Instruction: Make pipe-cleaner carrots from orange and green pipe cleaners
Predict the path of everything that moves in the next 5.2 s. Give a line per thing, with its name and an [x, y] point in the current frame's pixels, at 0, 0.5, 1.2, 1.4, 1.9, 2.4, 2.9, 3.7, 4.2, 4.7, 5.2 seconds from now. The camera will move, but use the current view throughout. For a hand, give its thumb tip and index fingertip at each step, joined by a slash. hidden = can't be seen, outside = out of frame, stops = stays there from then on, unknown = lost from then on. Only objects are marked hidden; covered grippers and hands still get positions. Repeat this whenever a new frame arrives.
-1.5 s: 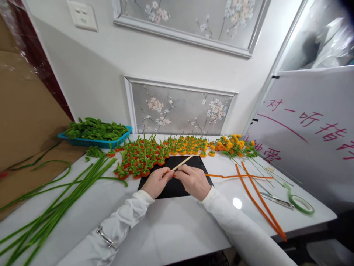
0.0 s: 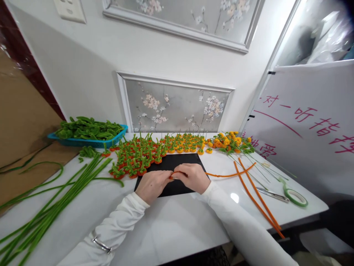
wooden stick: [175, 179] [185, 176] [182, 163] [181, 166] [172, 177] [182, 182] [181, 168] [178, 177] [185, 174] [179, 169] [184, 179]
orange pipe cleaner: [212, 175] [218, 178] [209, 169] [207, 170] [206, 170] [173, 180] [171, 177] [171, 176] [173, 176] [170, 175] [173, 177]
left hand: [172, 177]/[171, 180] [174, 178]/[173, 182] [171, 172]/[171, 168] [170, 174]/[171, 171] [167, 177]/[170, 177] [173, 182]/[173, 180] [167, 174]/[172, 173] [169, 177]/[172, 177] [171, 177]/[176, 175] [166, 174]/[171, 171] [169, 177]/[175, 177]
right hand: [174, 173]/[174, 175] [176, 170]/[173, 173] [179, 174]/[171, 171] [180, 174]/[174, 174] [176, 176]/[173, 178] [177, 174]/[176, 177] [174, 183]/[178, 190] [176, 171]/[173, 171] [177, 177]/[176, 182] [176, 179]/[177, 184] [176, 168]/[178, 171]

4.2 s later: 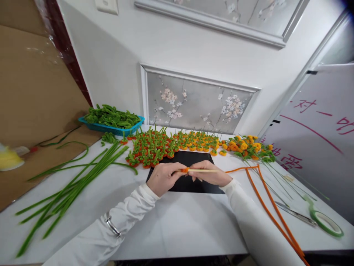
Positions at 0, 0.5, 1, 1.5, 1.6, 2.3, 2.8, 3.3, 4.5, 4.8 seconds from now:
wooden stick: [198, 171] [191, 165] [196, 175] [194, 160] [192, 159] [192, 170] [196, 167] [191, 162] [189, 156] [190, 160]
orange pipe cleaner: [185, 171] [182, 169] [185, 171] [182, 164] [182, 165] [185, 169] [183, 167] [183, 168] [182, 163] [182, 166]
left hand: [183, 171]/[189, 170] [178, 168]/[184, 165] [182, 171]/[187, 172] [179, 166]/[184, 158] [179, 165]/[184, 158] [181, 169]/[187, 169] [182, 169]/[188, 162] [178, 167]/[184, 162] [176, 163]/[182, 156] [177, 165]/[184, 161]
right hand: [189, 173]/[187, 177] [188, 174]/[188, 179] [190, 163]/[190, 166] [187, 172]/[192, 181] [186, 175]/[193, 183] [190, 161]/[188, 164] [190, 168]/[191, 175] [187, 175]/[192, 180] [188, 173]/[192, 181] [187, 173]/[190, 179]

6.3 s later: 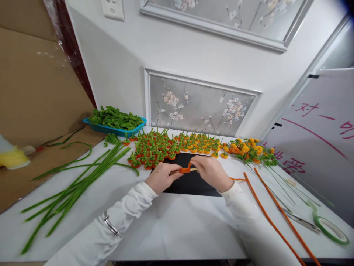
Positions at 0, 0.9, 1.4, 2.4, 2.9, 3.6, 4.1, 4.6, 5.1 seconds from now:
wooden stick: [193, 169] [196, 179] [189, 167] [193, 168] [187, 161] [192, 174] [192, 165] [188, 161] [189, 174]
orange pipe cleaner: [186, 170] [186, 176] [180, 171] [182, 169] [180, 167] [186, 171] [181, 168] [182, 166] [184, 173]
left hand: [182, 173]/[183, 174] [186, 180]/[186, 177] [177, 170]/[181, 169] [181, 171]/[185, 164] [176, 167]/[181, 163] [182, 174]/[185, 174] [181, 170]/[186, 161] [177, 168]/[183, 164] [180, 174]/[185, 174]
right hand: [193, 162]/[191, 164] [191, 169]/[191, 174] [189, 182]/[193, 191] [190, 172]/[191, 180] [183, 178]/[188, 184] [190, 163]/[187, 166] [190, 167]/[191, 174] [187, 173]/[190, 179] [187, 166]/[185, 170]

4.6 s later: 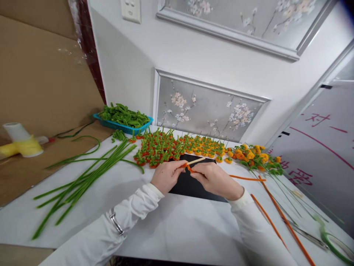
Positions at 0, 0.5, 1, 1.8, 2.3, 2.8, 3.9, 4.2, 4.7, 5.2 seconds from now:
wooden stick: [194, 162] [194, 174] [194, 174] [200, 175] [194, 164] [193, 158] [201, 180] [194, 160] [195, 163] [190, 155]
orange pipe cleaner: [188, 166] [190, 173] [188, 173] [189, 175] [184, 166] [189, 164] [193, 178] [190, 167] [188, 168] [186, 161]
left hand: [183, 168]/[189, 164] [186, 174]/[190, 175] [191, 175]/[185, 179] [192, 176]/[191, 180] [188, 169]/[191, 168] [187, 163]/[188, 174] [191, 181]/[193, 189] [193, 169]/[191, 177] [194, 171]/[192, 179] [189, 164]/[188, 170]
right hand: [193, 173]/[196, 180] [193, 166]/[191, 171] [192, 166]/[194, 174] [192, 172]/[198, 180] [192, 171]/[193, 180] [194, 169]/[195, 178] [194, 170]/[196, 173] [197, 165]/[193, 166] [192, 168]/[190, 168] [193, 162]/[189, 159]

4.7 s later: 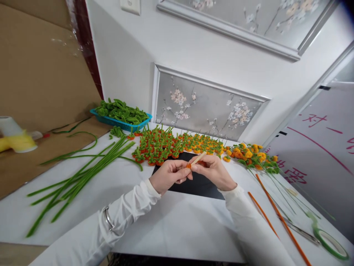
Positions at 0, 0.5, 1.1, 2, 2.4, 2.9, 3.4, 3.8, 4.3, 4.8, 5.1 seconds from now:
wooden stick: [195, 161] [190, 152] [191, 158] [196, 167] [191, 160] [196, 171] [195, 164] [193, 160] [192, 160] [192, 162] [194, 166]
left hand: [193, 169]/[191, 177] [189, 162]/[188, 168] [185, 166]/[188, 166] [186, 169]/[190, 169] [184, 166]/[189, 161] [187, 172]/[193, 170] [185, 169]/[192, 164] [189, 167]/[192, 168] [186, 165]/[184, 176] [187, 167]/[190, 171] [187, 172]/[192, 175]
right hand: [192, 166]/[189, 166] [192, 160]/[188, 157] [192, 166]/[190, 168] [195, 168]/[196, 174] [195, 173]/[200, 181] [194, 161]/[194, 165] [197, 169]/[197, 175] [197, 171]/[198, 179] [196, 173]/[198, 180] [196, 171]/[195, 179] [193, 165]/[191, 169]

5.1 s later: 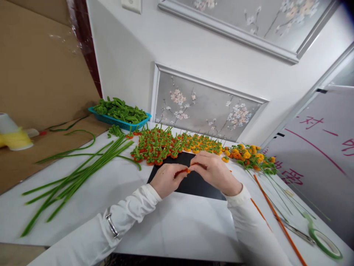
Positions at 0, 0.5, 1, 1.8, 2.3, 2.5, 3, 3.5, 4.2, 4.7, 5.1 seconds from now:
wooden stick: [192, 166] [195, 171] [189, 163] [194, 170] [188, 161] [189, 167] [194, 172] [188, 159] [187, 161] [193, 168] [192, 161]
orange pipe cleaner: [187, 171] [186, 173] [184, 166] [185, 171] [184, 164] [185, 167] [188, 171] [181, 161] [181, 163] [187, 167] [184, 167]
left hand: [186, 172]/[190, 175] [188, 174]/[192, 172] [183, 167]/[187, 162] [187, 173]/[191, 174] [181, 166]/[186, 160] [182, 167]/[187, 163] [185, 172]/[191, 171] [181, 164]/[185, 156] [179, 164]/[185, 160] [184, 168]/[190, 166] [187, 170]/[190, 169]
right hand: [191, 165]/[190, 169] [192, 172]/[195, 179] [194, 176]/[197, 187] [194, 166]/[194, 172] [193, 173]/[196, 181] [193, 171]/[193, 177] [193, 161]/[194, 165] [189, 168]/[192, 176] [193, 167]/[190, 170] [195, 158]/[192, 161] [195, 162]/[194, 167]

